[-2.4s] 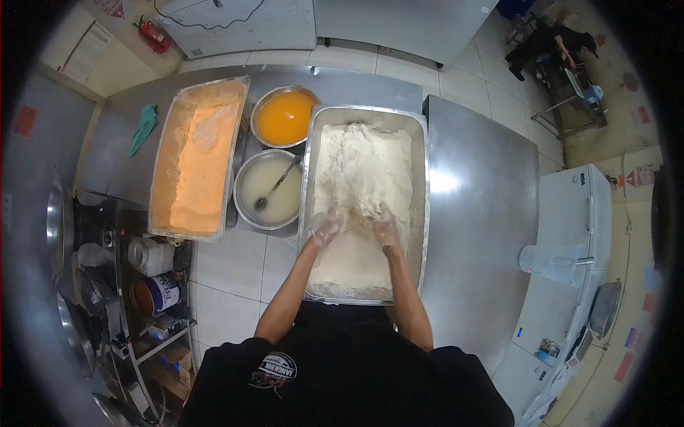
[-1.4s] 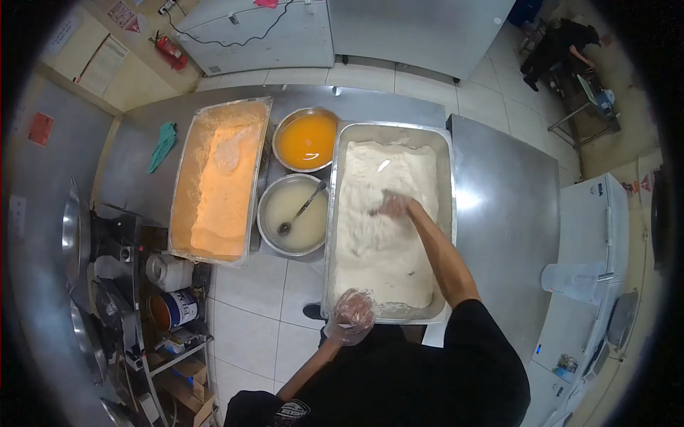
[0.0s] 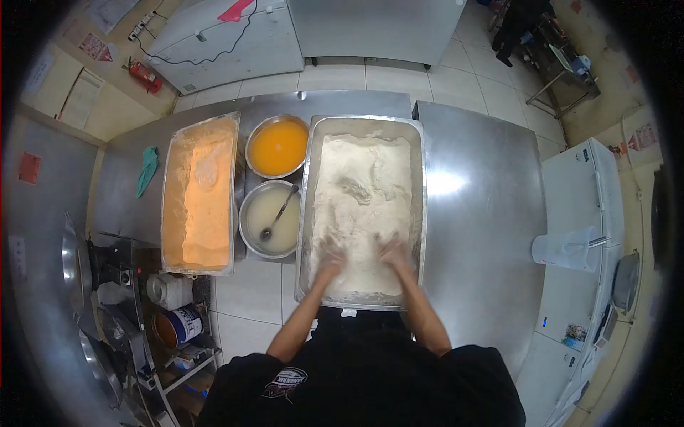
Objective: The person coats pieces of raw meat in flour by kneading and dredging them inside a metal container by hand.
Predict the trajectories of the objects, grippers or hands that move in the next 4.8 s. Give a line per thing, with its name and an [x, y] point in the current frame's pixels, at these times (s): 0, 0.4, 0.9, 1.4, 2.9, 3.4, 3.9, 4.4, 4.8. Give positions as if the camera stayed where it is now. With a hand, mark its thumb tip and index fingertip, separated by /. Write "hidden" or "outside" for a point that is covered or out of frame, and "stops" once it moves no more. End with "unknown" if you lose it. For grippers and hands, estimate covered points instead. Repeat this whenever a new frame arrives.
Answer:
left hand: [337, 249]/[331, 238] [339, 258]/[338, 249] [333, 220]/[329, 215] [338, 220]/[336, 219] [340, 237]/[341, 240] [345, 219]/[339, 202] [348, 197]/[341, 194] [335, 226]/[330, 219] [347, 232]/[351, 229]
right hand: [376, 241]/[391, 235] [382, 230]/[382, 231] [387, 206]/[388, 204] [368, 186]/[375, 180] [388, 227]/[381, 224] [381, 219]/[382, 219] [378, 188]/[383, 178] [367, 218]/[382, 198] [378, 214]/[384, 205]

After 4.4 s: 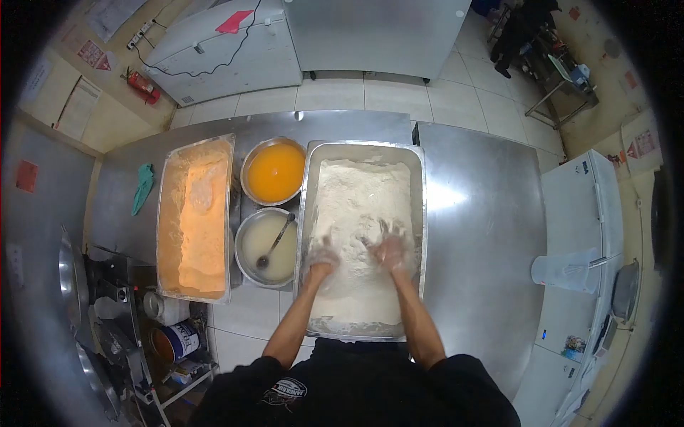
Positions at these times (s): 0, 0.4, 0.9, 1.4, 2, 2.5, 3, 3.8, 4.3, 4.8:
flour-coated meat piece: hidden hidden hidden hidden hidden hidden hidden [368, 218] [368, 213] [370, 267]
flour-coated meat piece: hidden hidden hidden hidden hidden hidden hidden [340, 216] [343, 222] [347, 277]
left hand: [332, 255]/[327, 247] [345, 262]/[349, 258] [336, 272]/[343, 270] [347, 255]/[341, 249] [347, 218]/[342, 218] [350, 250]/[343, 236] [336, 280]/[329, 267] [348, 293]/[344, 281] [343, 202]/[331, 193] [348, 278]/[343, 261]
right hand: [365, 249]/[381, 228] [376, 250]/[383, 238] [376, 263]/[364, 264] [371, 264]/[376, 258] [368, 196]/[382, 187] [371, 248]/[393, 231] [368, 266]/[369, 251] [365, 286]/[370, 281] [354, 221]/[369, 195] [374, 272]/[373, 263]

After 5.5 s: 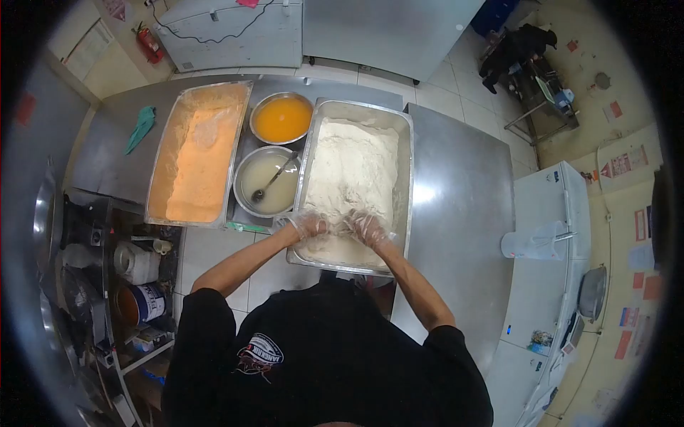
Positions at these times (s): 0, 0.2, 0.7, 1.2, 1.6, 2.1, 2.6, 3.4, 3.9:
flour-coated meat piece: [351, 225] [355, 218] [366, 188] [371, 152] [364, 148] stops
flour-coated meat piece: [332, 228] [335, 220] [342, 188] [345, 151] stops
flour-coated meat piece: hidden hidden hidden hidden [351, 197] [374, 187] [345, 190] [349, 125] [349, 125]
left hand: [323, 229]/[322, 227] [321, 228]/[319, 224] [346, 162]/[342, 163] [350, 143]/[346, 138] [324, 206]/[323, 203] [327, 210]/[328, 195] [342, 191]/[336, 181] [372, 226]/[372, 212] [350, 204]/[342, 186]
right hand: [359, 221]/[350, 212] [361, 219]/[357, 215] [371, 182]/[370, 183] [375, 153]/[375, 144] [360, 191]/[362, 189] [381, 183]/[383, 179] [354, 182]/[357, 181] [378, 213]/[384, 210] [381, 208]/[381, 202]

